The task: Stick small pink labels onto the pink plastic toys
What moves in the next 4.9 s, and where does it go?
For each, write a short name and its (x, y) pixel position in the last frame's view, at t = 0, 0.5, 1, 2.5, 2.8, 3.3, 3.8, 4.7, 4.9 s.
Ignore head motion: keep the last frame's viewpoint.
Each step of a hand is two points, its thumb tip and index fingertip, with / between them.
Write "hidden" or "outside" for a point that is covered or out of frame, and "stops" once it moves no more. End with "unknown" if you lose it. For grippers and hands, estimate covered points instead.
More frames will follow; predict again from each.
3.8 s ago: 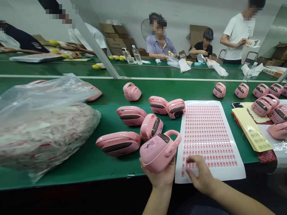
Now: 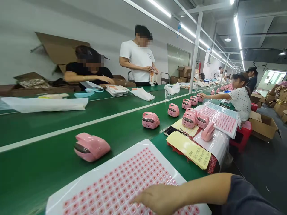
white sheet of pink labels: (121, 188) (121, 188) outside outside outside outside outside outside outside
right hand: outside/(126, 202) outside outside outside outside outside outside outside outside

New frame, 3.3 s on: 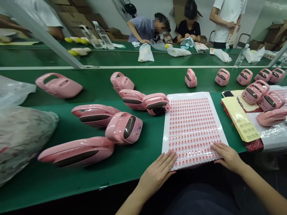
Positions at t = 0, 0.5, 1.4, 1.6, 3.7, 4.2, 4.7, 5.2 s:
pink plastic toy with handle: (124, 128) (124, 128) (124, 128) (124, 128) hidden (166, 146) (176, 143) (176, 143)
white sheet of pink labels: (193, 128) (193, 128) (192, 129) (194, 134) stops
left hand: (173, 168)/(178, 156) (186, 166)/(189, 154) (184, 167)/(188, 155) (187, 178)/(186, 154) unknown
right hand: (214, 158)/(211, 145) (198, 165)/(193, 150) (213, 159)/(211, 146) (205, 155)/(206, 136) (237, 116)/(237, 117) (242, 114)/(240, 118) (174, 144)/(178, 144) (175, 140)/(177, 141)

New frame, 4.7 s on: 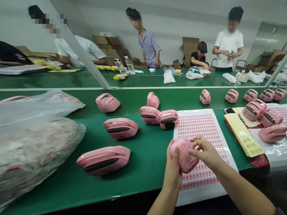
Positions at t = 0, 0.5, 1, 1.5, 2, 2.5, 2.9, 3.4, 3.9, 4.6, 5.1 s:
pink plastic toy with handle: (184, 155) (184, 155) (183, 155) (176, 155) (179, 156) (183, 157) (184, 160) (183, 159) (184, 161) (176, 160) (177, 159)
left hand: (175, 145)/(173, 140) (175, 146)/(172, 139) (171, 145)/(175, 141) (166, 151)/(172, 143) (166, 151)/(178, 144) (174, 155)/(183, 145) (172, 158)/(183, 151) (171, 160)/(182, 150) (174, 159)/(182, 148) (172, 158)/(179, 145) (166, 158)/(175, 146)
right hand: (186, 153)/(188, 153) (186, 150)/(187, 151) (210, 146)/(207, 143) (236, 176)/(229, 165) (235, 178)/(228, 173) (211, 158)/(218, 145) (193, 158)/(201, 143) (194, 156)/(200, 143) (194, 158)/(200, 143) (232, 174)/(232, 161) (232, 176)/(231, 168)

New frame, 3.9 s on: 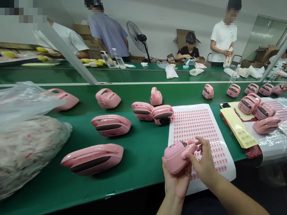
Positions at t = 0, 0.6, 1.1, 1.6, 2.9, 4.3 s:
pink plastic toy with handle: (180, 156) (176, 154) (175, 153) (182, 159) (191, 173) (192, 95)
left hand: (169, 154)/(178, 144) (168, 153)/(175, 140) (161, 154)/(171, 142) (182, 174)/(168, 150) (190, 195)/(188, 163) (180, 136)/(183, 135)
right hand: (190, 153)/(196, 138) (228, 166)/(227, 153) (228, 168)/(227, 160) (228, 153)/(229, 140) (196, 162)/(187, 148) (189, 89)/(192, 88)

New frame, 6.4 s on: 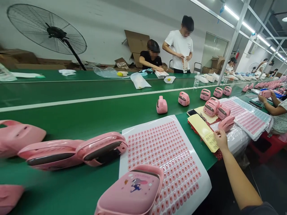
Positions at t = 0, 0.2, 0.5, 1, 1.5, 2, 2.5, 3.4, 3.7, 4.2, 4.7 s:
pink plastic toy with handle: hidden hidden (155, 185) (152, 186) (146, 187) (141, 189) (141, 187) (145, 189) (145, 190) (125, 202) (136, 196)
right hand: (214, 130)/(215, 133) (210, 132)/(210, 136) (159, 178)/(163, 177) (149, 187)/(152, 186) (178, 173)/(174, 167) (202, 188)/(196, 181) (186, 176)/(191, 160) (153, 185)/(159, 164) (156, 189)/(150, 176) (198, 180)/(193, 167) (196, 186)/(195, 172)

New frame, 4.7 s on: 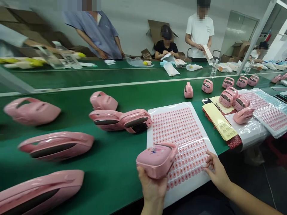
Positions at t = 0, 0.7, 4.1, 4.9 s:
pink plastic toy with handle: (157, 160) (173, 177) (159, 92) (115, 105)
left hand: (141, 164)/(146, 153) (163, 191)/(152, 169) (173, 130)/(176, 132) (178, 131)/(180, 130)
right hand: (205, 164)/(205, 152) (177, 168)/(167, 149) (157, 87)/(164, 82) (104, 96)/(109, 96)

